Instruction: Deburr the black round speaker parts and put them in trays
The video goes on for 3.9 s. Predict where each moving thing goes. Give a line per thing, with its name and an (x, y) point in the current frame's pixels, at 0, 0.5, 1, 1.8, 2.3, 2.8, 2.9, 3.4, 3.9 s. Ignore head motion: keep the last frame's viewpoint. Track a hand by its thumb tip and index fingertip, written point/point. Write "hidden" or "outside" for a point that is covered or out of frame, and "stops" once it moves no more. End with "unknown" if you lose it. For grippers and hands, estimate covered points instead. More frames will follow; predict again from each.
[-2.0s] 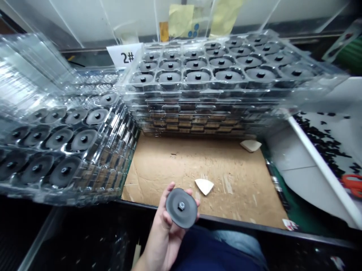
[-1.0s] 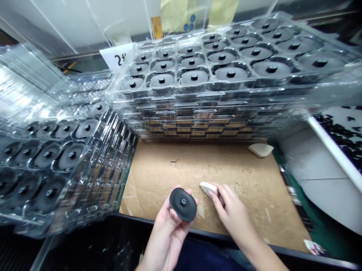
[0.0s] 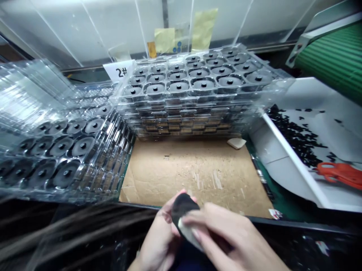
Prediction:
black round speaker part: (184, 213) (196, 230) (196, 234) (185, 207) (185, 215) (174, 205) (172, 203) (179, 194) (182, 213)
white triangular sponge: (190, 233) (194, 206) (192, 192) (173, 219) (179, 191) (187, 175) (197, 180) (168, 202) (192, 226)
left hand: (188, 223)/(185, 194) (189, 231)/(193, 201) (185, 227)/(204, 211) (182, 212)/(193, 194) (176, 225)/(196, 194) unknown
right hand: (191, 225)/(175, 224) (212, 226)/(194, 214) (201, 197)/(185, 195) (199, 207)/(183, 200) (188, 198)/(171, 198) (193, 185)/(183, 181) (197, 183)/(190, 177) (191, 212)/(179, 193) (199, 223)/(184, 221)

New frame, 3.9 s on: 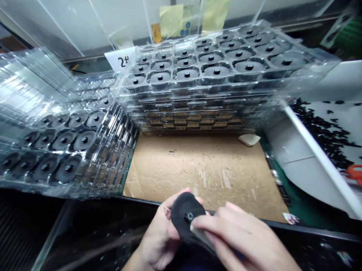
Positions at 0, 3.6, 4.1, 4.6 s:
black round speaker part: (188, 217) (182, 252) (185, 223) (192, 212)
white triangular sponge: (201, 234) (178, 220) (205, 195) (215, 204)
left hand: (175, 234)/(188, 193) (187, 242)/(200, 214) (181, 229)/(193, 197) (183, 221)/(188, 187)
right hand: (208, 230)/(191, 227) outside/(163, 230) (212, 200)/(197, 194) (221, 206)/(210, 189)

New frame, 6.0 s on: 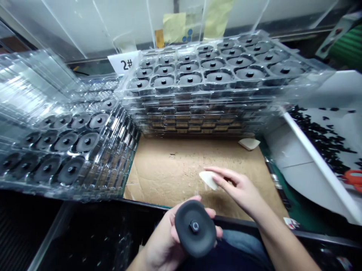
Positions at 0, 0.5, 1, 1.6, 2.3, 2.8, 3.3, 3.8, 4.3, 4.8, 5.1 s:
black round speaker part: (195, 228) (191, 221) (207, 234) outside (217, 258) (214, 242) (214, 242) (213, 240) (213, 240) (213, 238) (216, 247)
left hand: (190, 235)/(201, 200) (172, 214)/(198, 200) (217, 257)/(180, 204) outside/(187, 203) outside/(184, 210) (222, 262)/(207, 247) (226, 263)/(203, 230) (225, 262)/(207, 231) (224, 261)/(204, 225) (223, 265)/(196, 211) outside/(195, 196)
right hand: (211, 176)/(203, 172) (216, 196)/(206, 193) (228, 219)/(218, 207) outside (247, 269)/(241, 262) (237, 251)/(234, 257) (235, 247)/(241, 258) (233, 246)/(237, 257) (233, 247)/(244, 261) (232, 245)/(239, 253) (235, 259)/(235, 267)

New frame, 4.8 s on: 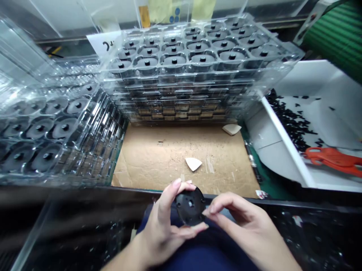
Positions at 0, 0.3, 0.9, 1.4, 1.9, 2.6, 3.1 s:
black round speaker part: (191, 205) (192, 212) (198, 219) (214, 241) (214, 251) (206, 243) (205, 235)
left hand: (199, 229)/(174, 183) (205, 248)/(175, 172) (208, 261)/(180, 178) outside/(197, 185) outside/(202, 189) outside/(198, 186) outside/(193, 188)
right hand: (207, 211)/(212, 217) (208, 220)/(208, 226) (221, 226)/(225, 229) (231, 261)/(228, 259) (226, 263)/(223, 262) (217, 256)/(214, 252) (215, 245)/(217, 247)

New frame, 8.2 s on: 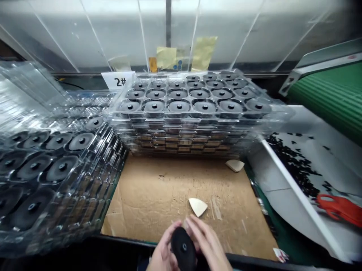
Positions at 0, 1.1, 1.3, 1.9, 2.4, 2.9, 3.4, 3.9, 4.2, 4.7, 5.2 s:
black round speaker part: (184, 248) (172, 228) (179, 232) outside outside (184, 269) (186, 250) outside outside outside outside
white triangular sponge: (198, 206) (181, 249) (165, 250) (200, 261) (193, 246) (203, 234) outside outside (205, 236) (209, 263) (200, 210)
left hand: (170, 257)/(177, 223) (177, 231)/(175, 210) (175, 255)/(179, 224) outside/(184, 242) unknown

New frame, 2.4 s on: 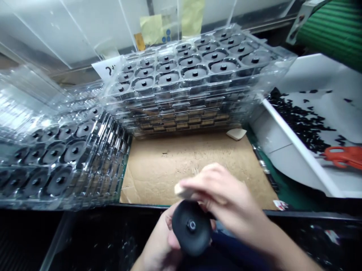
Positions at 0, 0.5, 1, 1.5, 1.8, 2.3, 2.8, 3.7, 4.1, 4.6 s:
black round speaker part: (184, 214) (180, 209) (184, 199) (179, 216) (174, 214) (171, 219) (186, 215) (239, 212) (236, 207) outside
white triangular sponge: (185, 191) (207, 196) (169, 212) (195, 221) (201, 190) (210, 213) (201, 177) stops
right hand: (196, 200)/(180, 197) (205, 199)/(203, 187) (190, 212)/(175, 199) (202, 221)/(184, 218) (202, 192)/(192, 186) (207, 207)/(201, 201) (213, 200)/(211, 173) (238, 222)/(245, 193) (234, 215)/(241, 189) (356, 222)/outside

